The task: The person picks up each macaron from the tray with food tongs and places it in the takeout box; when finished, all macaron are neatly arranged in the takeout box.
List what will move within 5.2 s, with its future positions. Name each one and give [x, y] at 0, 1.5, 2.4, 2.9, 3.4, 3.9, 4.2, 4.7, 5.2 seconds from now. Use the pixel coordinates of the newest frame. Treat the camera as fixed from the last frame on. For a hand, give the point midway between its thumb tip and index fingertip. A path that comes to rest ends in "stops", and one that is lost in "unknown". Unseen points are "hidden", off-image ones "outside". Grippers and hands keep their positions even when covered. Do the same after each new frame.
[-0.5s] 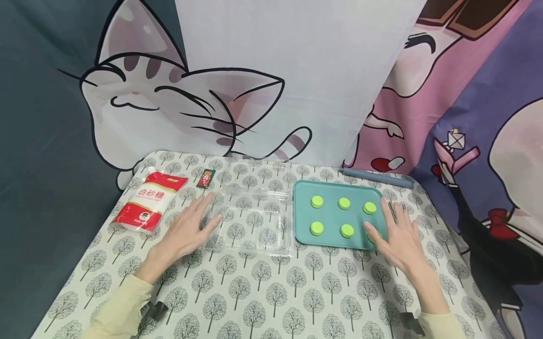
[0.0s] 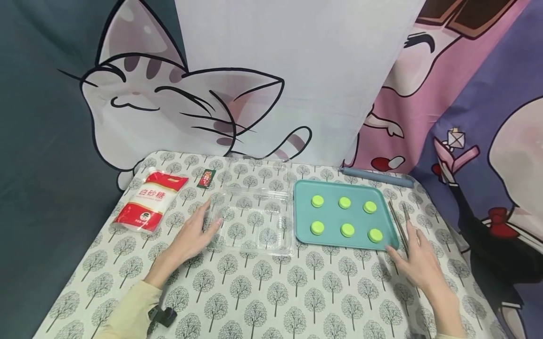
metal food tongs: [404, 234] [414, 238] [406, 252] [399, 261] [399, 264] [397, 255] [390, 247] [367, 236] [330, 224]
green macaron: [375, 235] [375, 235] [375, 235] [375, 235] [375, 235] [372, 223] [363, 215] [338, 205] [299, 198]
right hand: [400, 233] [422, 247] [420, 271] [412, 279] [411, 282] [410, 273] [403, 266] [381, 254] [345, 237]

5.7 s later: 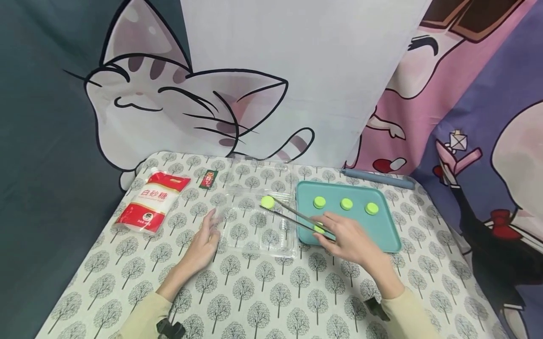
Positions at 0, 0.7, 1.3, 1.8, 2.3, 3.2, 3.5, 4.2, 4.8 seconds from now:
metal food tongs: [298, 218] [269, 220] [263, 218] [276, 214] [302, 212] [358, 234] [367, 246] [374, 255] [374, 255]
green macaron: [267, 202] [240, 211] stops
right hand: [313, 229] [282, 227] [275, 225] [289, 224] [315, 227] [370, 250] [378, 259] [386, 270] [386, 271]

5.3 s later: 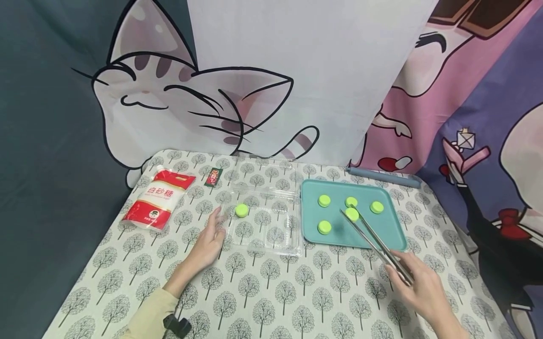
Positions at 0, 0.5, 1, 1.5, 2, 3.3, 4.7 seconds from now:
metal food tongs: [378, 245] [362, 240] [328, 229] [301, 223] [290, 221] [307, 213] [360, 247]
green macaron: [351, 215] [331, 209] [297, 205] [273, 207] [264, 212] stops
right hand: [389, 263] [373, 258] [341, 245] [314, 234] [301, 230] [319, 224] [372, 261]

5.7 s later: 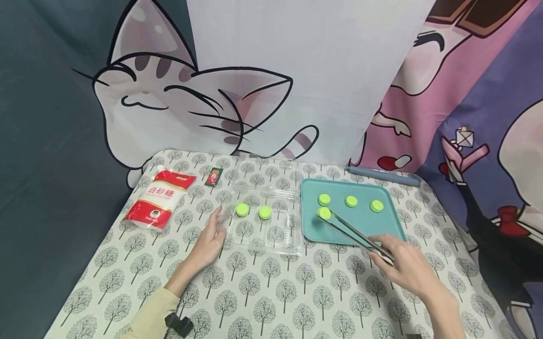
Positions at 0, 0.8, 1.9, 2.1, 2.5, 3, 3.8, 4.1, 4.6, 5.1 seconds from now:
metal food tongs: [357, 236] [326, 222] [304, 213] [309, 212] [328, 209] [341, 210] [353, 206] [351, 212] [351, 215] [355, 211]
green macaron: [324, 214] [293, 206] [284, 213] stops
right hand: [370, 250] [341, 232] [320, 220] [322, 220] [338, 216] [354, 218] [364, 216] [363, 222] [363, 226] [366, 222]

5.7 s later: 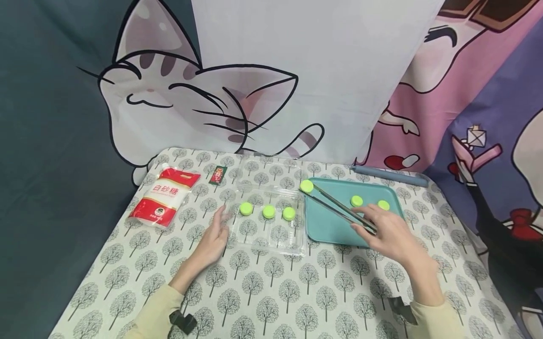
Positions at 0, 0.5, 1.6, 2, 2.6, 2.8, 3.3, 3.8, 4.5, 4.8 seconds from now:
metal food tongs: [339, 209] [312, 212] [273, 234] [275, 234] [295, 232] [306, 227] [332, 218] [355, 212] [374, 220] [375, 223]
green macaron: [306, 186] [279, 193] [241, 228] stops
right hand: [352, 220] [326, 222] [285, 240] [286, 241] [308, 240] [319, 238] [344, 231] [366, 228] [382, 233] [384, 236]

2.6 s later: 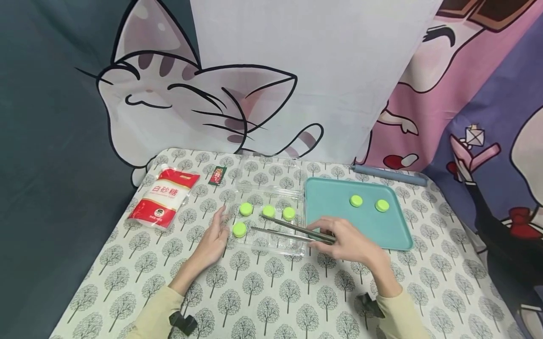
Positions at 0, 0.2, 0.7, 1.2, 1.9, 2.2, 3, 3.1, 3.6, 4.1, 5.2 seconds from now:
metal food tongs: [295, 232] [306, 227] [332, 217] [355, 212] [374, 219] [375, 223] [374, 223] [374, 223] [373, 220] [361, 217] [312, 234]
green macaron: [356, 201] [356, 201] [356, 201] [356, 201] [356, 201] [356, 201] [356, 200] [356, 199] [352, 194] [335, 187] [277, 216]
right hand: [308, 240] [319, 238] [344, 231] [366, 227] [382, 232] [384, 235] [384, 238] [384, 238] [382, 236] [370, 234] [325, 246]

